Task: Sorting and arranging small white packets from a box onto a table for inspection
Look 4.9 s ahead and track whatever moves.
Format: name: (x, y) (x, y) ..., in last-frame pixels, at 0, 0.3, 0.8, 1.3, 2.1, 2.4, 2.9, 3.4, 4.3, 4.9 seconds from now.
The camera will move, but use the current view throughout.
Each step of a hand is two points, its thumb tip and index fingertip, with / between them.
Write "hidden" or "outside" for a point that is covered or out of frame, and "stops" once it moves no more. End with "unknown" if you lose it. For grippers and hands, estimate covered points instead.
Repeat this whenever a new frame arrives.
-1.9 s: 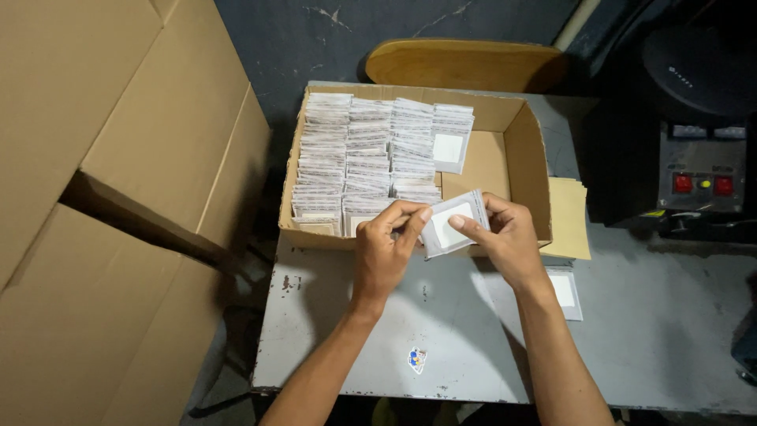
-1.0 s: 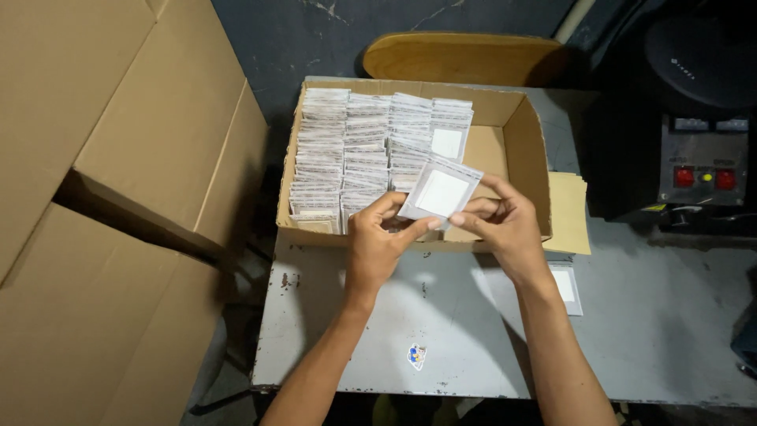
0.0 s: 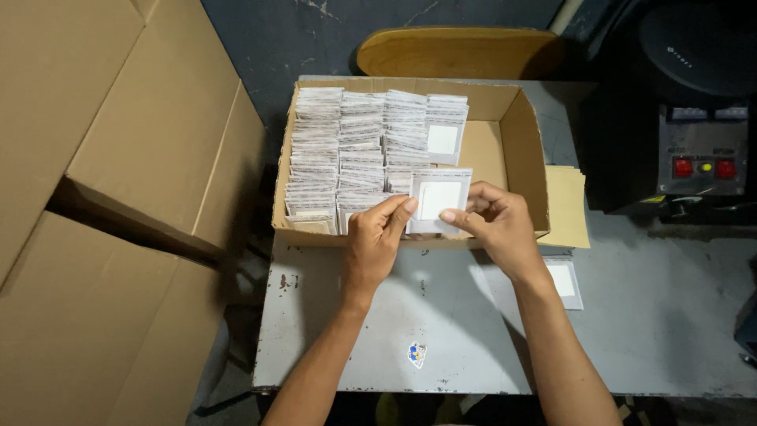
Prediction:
small white packet: (439, 200) (452, 226) (441, 236) (427, 211) (427, 199) (430, 195) (437, 194) (437, 193) (434, 190) (437, 198)
left hand: (411, 202)/(420, 208) (415, 204)/(419, 182) (424, 217)/(407, 178) (414, 204)/(393, 165) (412, 202)/(385, 163) (430, 223)/(399, 162) (418, 214)/(392, 162) (419, 215)/(395, 163) (423, 215)/(397, 163) (420, 222)/(399, 168)
right hand: (442, 214)/(450, 200) (446, 219)/(454, 216) (453, 222)/(455, 192) (441, 226)/(443, 202) (448, 202)/(453, 187) (447, 206)/(456, 171) (441, 214)/(454, 170) (442, 214)/(455, 171) (447, 212)/(476, 160) (452, 214)/(448, 207)

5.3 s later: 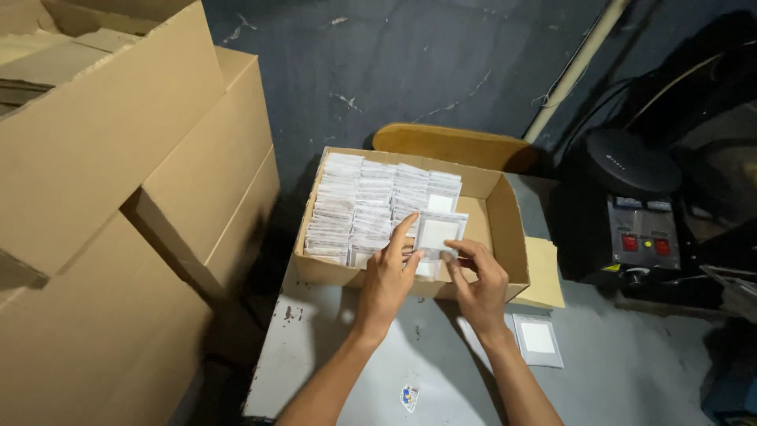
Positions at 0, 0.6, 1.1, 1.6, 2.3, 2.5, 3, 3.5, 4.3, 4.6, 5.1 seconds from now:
small white packet: (440, 234) (442, 235) (445, 237) (504, 269) (494, 336) (494, 332) (497, 327) (495, 326) (486, 328) stops
left hand: (422, 252)/(417, 210) (428, 254)/(418, 217) (428, 256)/(421, 219) (442, 256)/(433, 235) (489, 358)/(494, 326) (489, 365)/(495, 329) (488, 353)/(493, 325) (492, 357)/(496, 322) (417, 237)/(408, 232) (413, 237)/(400, 229) (411, 234)/(396, 228)
right hand: (445, 254)/(448, 242) (446, 255)/(447, 244) (452, 256)/(458, 246) (510, 290)/(518, 282) (526, 348)/(537, 341) (518, 351)/(533, 332) (519, 349)/(537, 331) (518, 348)/(536, 328) (485, 230)/(495, 222) (447, 206)/(461, 189) (452, 205)/(465, 188)

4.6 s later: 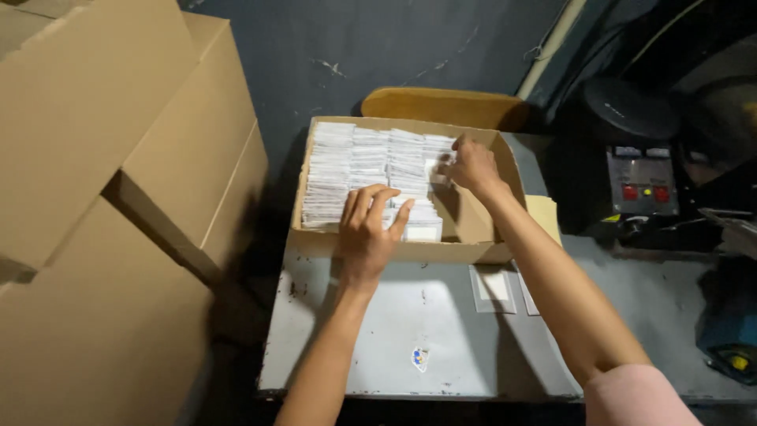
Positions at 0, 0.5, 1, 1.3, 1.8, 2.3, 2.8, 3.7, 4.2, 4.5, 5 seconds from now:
small white packet: (439, 169) (438, 172) (440, 171) (451, 163) (444, 215) (459, 237) (458, 242) stops
left hand: (413, 202)/(400, 195) (411, 199)/(395, 194) (413, 201)/(396, 198) (414, 202)/(399, 198) (433, 210)/(419, 188) (449, 216)/(444, 218) stops
right hand: (442, 169)/(455, 150) (447, 168)/(460, 149) (449, 176)/(459, 151) (460, 164)/(464, 153) (440, 219)/(450, 211) (467, 227)/(465, 223) stops

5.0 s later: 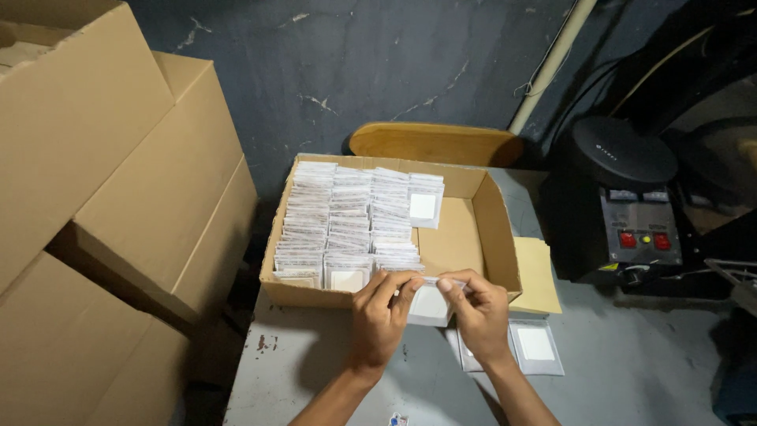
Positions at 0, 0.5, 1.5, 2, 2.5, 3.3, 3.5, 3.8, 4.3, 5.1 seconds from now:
small white packet: (431, 302) (446, 284) (429, 270) (451, 289) (437, 294) (440, 264) (443, 260) (457, 248) (497, 257) (437, 353)
left hand: (417, 281)/(418, 278) (438, 289)/(418, 257) (407, 272)/(391, 249) (416, 283)/(431, 272) (429, 281)/(427, 285) (431, 292)/(410, 256) (434, 296)/(412, 251) (429, 299)/(422, 259) (415, 309)/(425, 284) (338, 324)/(340, 298)
right hand: (444, 282)/(438, 283) (463, 266)/(474, 238) (471, 268)/(463, 249) (460, 288)/(470, 246) (449, 278)/(449, 279) (447, 280)/(463, 244) (456, 269)/(465, 245) (466, 255)/(476, 238) (510, 269)/(526, 251) (461, 350)/(475, 347)

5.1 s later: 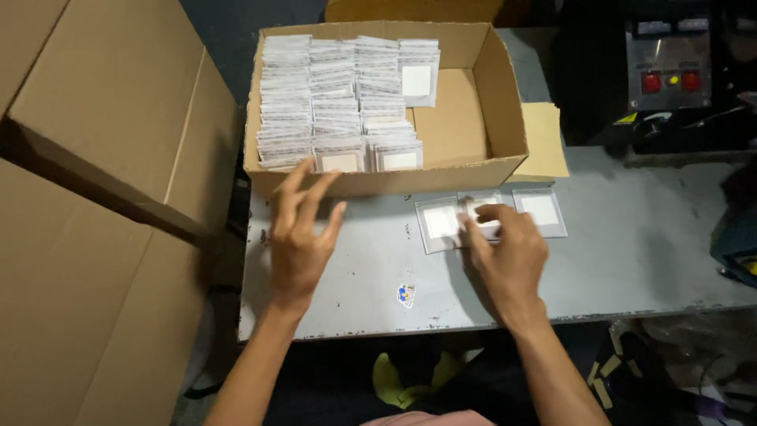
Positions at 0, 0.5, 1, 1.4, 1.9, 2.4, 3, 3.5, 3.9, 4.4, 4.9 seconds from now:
small white packet: (538, 212) (538, 212) (538, 212) (538, 212) (538, 212) (538, 212) (538, 212) (535, 201) (535, 192) (532, 199) (534, 200)
small white packet: (441, 225) (441, 225) (441, 225) (444, 230) (446, 222) (446, 221) (444, 221) (436, 213) stops
left hand: (336, 205)/(333, 174) (310, 203)/(235, 131) (314, 197)/(236, 140) (445, 270)/(440, 218) (450, 249)/(446, 216) (449, 249)/(445, 214) (444, 245)/(447, 213) (437, 236)/(435, 208) (439, 236)/(438, 207) stops
right hand: (466, 220)/(480, 215) (500, 178)/(499, 151) (491, 172)/(507, 132) (492, 244)/(482, 226) (536, 202)/(537, 171) (526, 187)/(520, 146) (536, 211)/(537, 167) (537, 229)/(532, 203) (489, 245)/(482, 221) (519, 215)/(517, 194) (529, 222)/(528, 199)

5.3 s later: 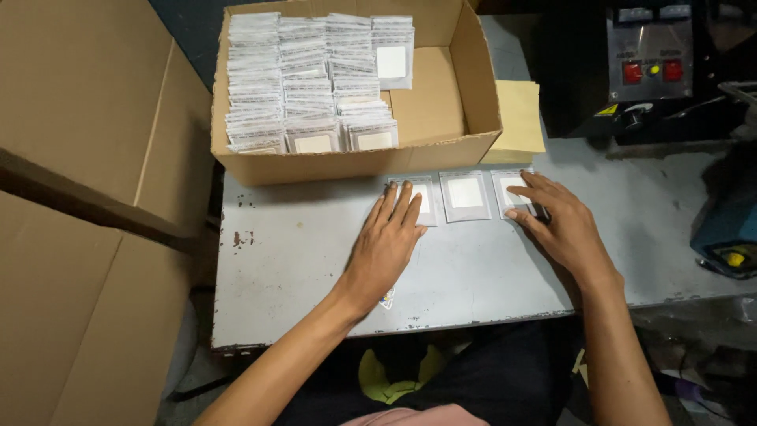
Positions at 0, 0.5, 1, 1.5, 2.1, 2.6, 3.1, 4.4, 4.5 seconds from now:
small white packet: (392, 63) (392, 63) (391, 64) (393, 62) (399, 82) (412, 128) (418, 145) (429, 147) (427, 147)
left hand: (423, 229)/(417, 198) (344, 145)/(344, 143) (318, 110)/(322, 93) (316, 104)/(321, 93) (372, 119)/(341, 84) (396, 130)/(378, 112) (399, 128)/(395, 135) (388, 127)/(411, 136) (401, 146)/(407, 133)
right hand: (510, 215)/(509, 191) (524, 133)/(516, 152) (394, 70)/(417, 48) (392, 65)/(426, 38) (396, 95)/(413, 85) (405, 153)/(417, 118) (422, 144)/(427, 136) (437, 152)/(445, 109) (433, 153)/(443, 112)

